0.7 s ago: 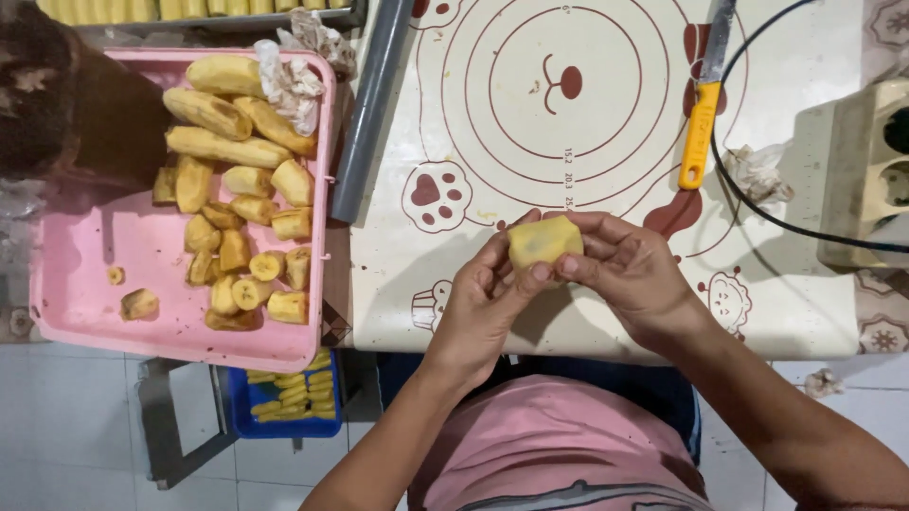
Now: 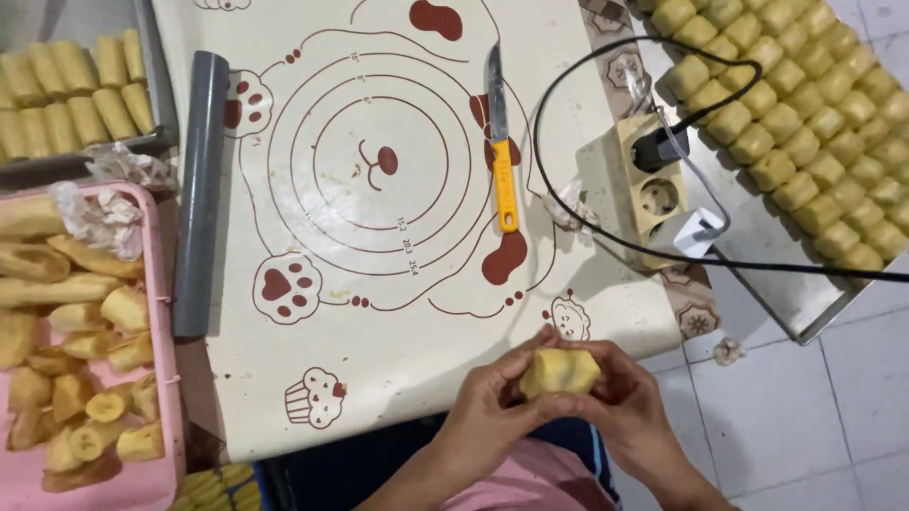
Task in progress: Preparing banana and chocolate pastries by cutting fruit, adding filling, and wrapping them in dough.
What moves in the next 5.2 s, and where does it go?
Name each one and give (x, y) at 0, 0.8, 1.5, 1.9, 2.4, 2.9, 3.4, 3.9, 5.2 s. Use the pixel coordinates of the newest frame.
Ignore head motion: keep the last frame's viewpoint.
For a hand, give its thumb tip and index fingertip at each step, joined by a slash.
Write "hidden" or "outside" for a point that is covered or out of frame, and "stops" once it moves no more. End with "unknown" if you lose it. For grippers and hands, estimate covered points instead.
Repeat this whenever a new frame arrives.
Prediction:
yellow dough-wrapped pastry: (560, 372) (764, 91) outside outside outside outside outside hidden hidden
left hand: (569, 408)/(562, 347) (542, 330)/(521, 271) (540, 327)/(513, 276) (539, 325)/(512, 280) (539, 335)/(516, 287) (537, 341)/(516, 294) (532, 360)/(511, 312) (527, 368)/(507, 317) (526, 351)/(518, 307)
right hand: (561, 405)/(563, 350) (766, 92)/(767, 82) outside outside outside outside outside outside unknown

